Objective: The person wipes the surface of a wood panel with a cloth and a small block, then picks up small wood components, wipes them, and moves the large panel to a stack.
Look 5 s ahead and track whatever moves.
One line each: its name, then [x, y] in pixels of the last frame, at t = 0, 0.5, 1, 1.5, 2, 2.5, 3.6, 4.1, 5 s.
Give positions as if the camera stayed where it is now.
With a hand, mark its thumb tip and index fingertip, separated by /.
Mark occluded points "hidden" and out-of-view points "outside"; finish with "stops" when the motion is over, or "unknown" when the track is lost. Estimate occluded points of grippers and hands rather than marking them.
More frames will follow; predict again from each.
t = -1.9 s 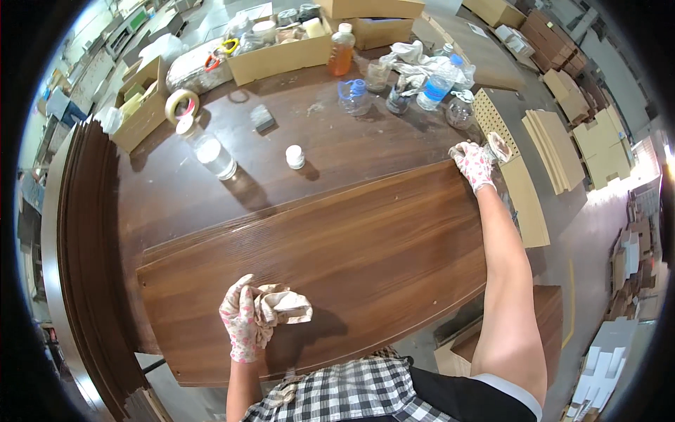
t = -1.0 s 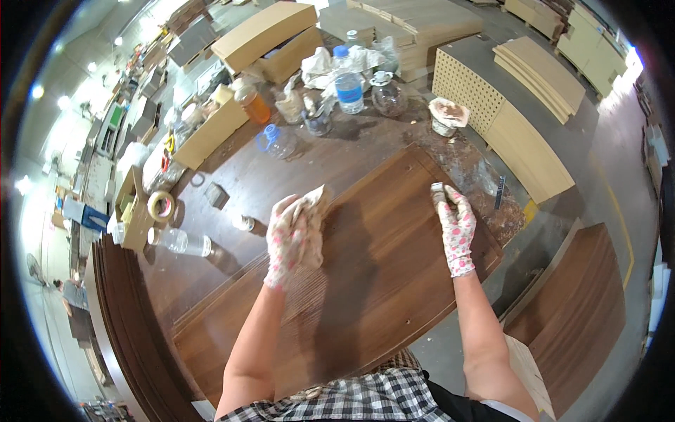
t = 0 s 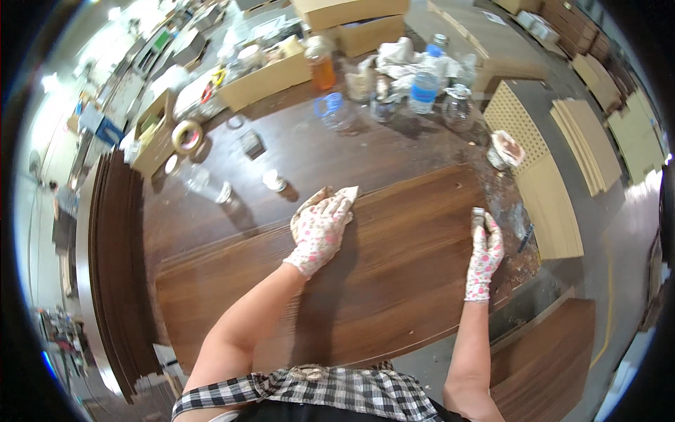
crumpled off-white cloth: [329, 206] [195, 264] [128, 280] [188, 287] [208, 270] [200, 269] [163, 286] [179, 286] [195, 272]
small sanding block: [478, 219] [462, 221] [452, 219] [384, 215] [256, 242] [258, 249] [262, 251] [266, 250] [264, 239]
left hand: [345, 214]/[348, 195] [207, 268]/[202, 254] [120, 280]/[121, 273] [185, 284]/[177, 281] [217, 266]/[207, 260] [212, 262]/[210, 261] [168, 275]/[164, 278] [177, 284]/[176, 281] [198, 279]/[196, 276]
right hand: [477, 225]/[482, 215] [471, 223]/[473, 212] [458, 220]/[462, 207] [387, 218]/[390, 205] [260, 248]/[263, 232] [262, 256]/[268, 240] [266, 256]/[267, 242] [270, 257]/[268, 243] [269, 247]/[268, 232]

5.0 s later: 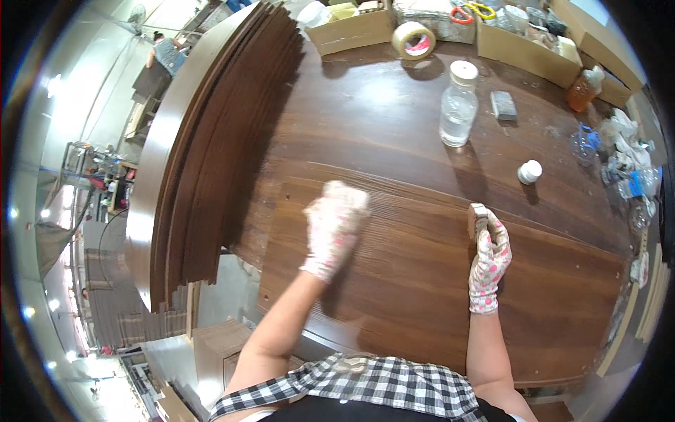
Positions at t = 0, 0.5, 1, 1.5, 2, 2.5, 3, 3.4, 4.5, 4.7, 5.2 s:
crumpled off-white cloth: [346, 200] [468, 217] [526, 226] [570, 238] [594, 243] [612, 251] [610, 252] [423, 210] [233, 225] [298, 238] [255, 264]
small sanding block: [476, 217] [573, 275] [598, 293] [606, 304] [606, 303] [604, 299] [607, 299] [617, 305] [560, 332] [561, 345] [577, 365]
large brown wood panel: [435, 290] [435, 290] [435, 290] [435, 290] [435, 290] [435, 290] [435, 290] [435, 290] [435, 290] [435, 290] [474, 298]
left hand: [345, 210]/[345, 206] [465, 235]/[468, 226] [529, 238]/[535, 232] [567, 252]/[573, 244] [591, 259]/[597, 248] [608, 265]/[614, 250] [605, 264]/[610, 254] [438, 212]/[433, 211] [242, 213]/[243, 208] [290, 235]/[289, 226] [249, 255]/[249, 250]
right hand: [480, 230]/[485, 213] [576, 284]/[581, 271] [602, 301]/[605, 291] [607, 312]/[611, 304] [607, 312]/[611, 304] [602, 308]/[608, 301] [608, 304]/[612, 297] [617, 307]/[623, 302] [562, 335]/[571, 323] [566, 351]/[573, 341] [580, 372]/[581, 365]

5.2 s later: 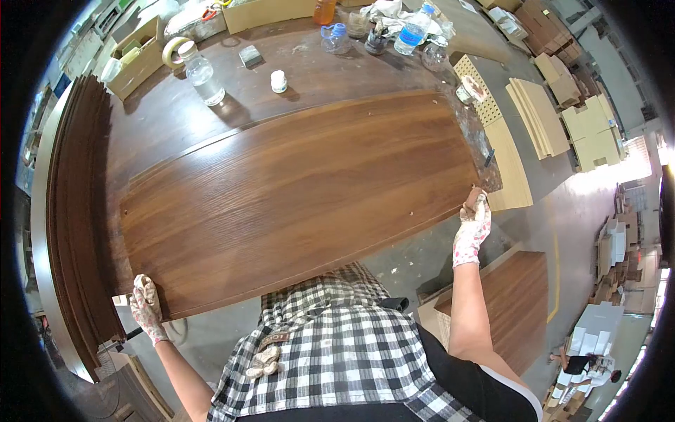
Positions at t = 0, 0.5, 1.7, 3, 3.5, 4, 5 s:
crumpled off-white cloth: [147, 295] [156, 301] [159, 315] [151, 412] outside outside [118, 367]
small sanding block: [474, 197] [475, 162] [402, 259] hidden hidden hidden hidden
large brown wood panel: [304, 198] [308, 190] [294, 200] [144, 224] [116, 308] [93, 289] [51, 236]
left hand: [137, 289]/[138, 287] [146, 295]/[142, 289] [159, 301]/[154, 290] outside/[138, 411] outside outside [120, 378]/[107, 361]
right hand: [482, 198]/[480, 195] [475, 155]/[477, 150] [406, 240]/[396, 252] [266, 187]/[240, 173] [117, 255]/[115, 256] [81, 236]/[83, 232] [187, 252]/[184, 225]

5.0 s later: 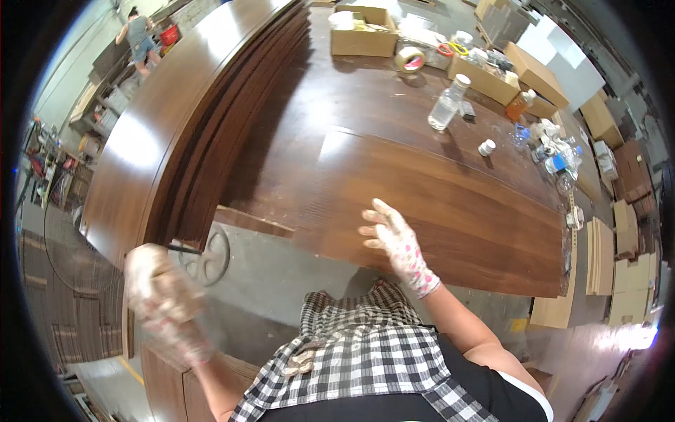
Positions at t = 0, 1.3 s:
crumpled off-white cloth: [160, 283] [419, 172]
left hand: [151, 294]/[153, 268] [320, 204]/[307, 180]
right hand: [375, 230]/[376, 205] [406, 171]/[411, 153]

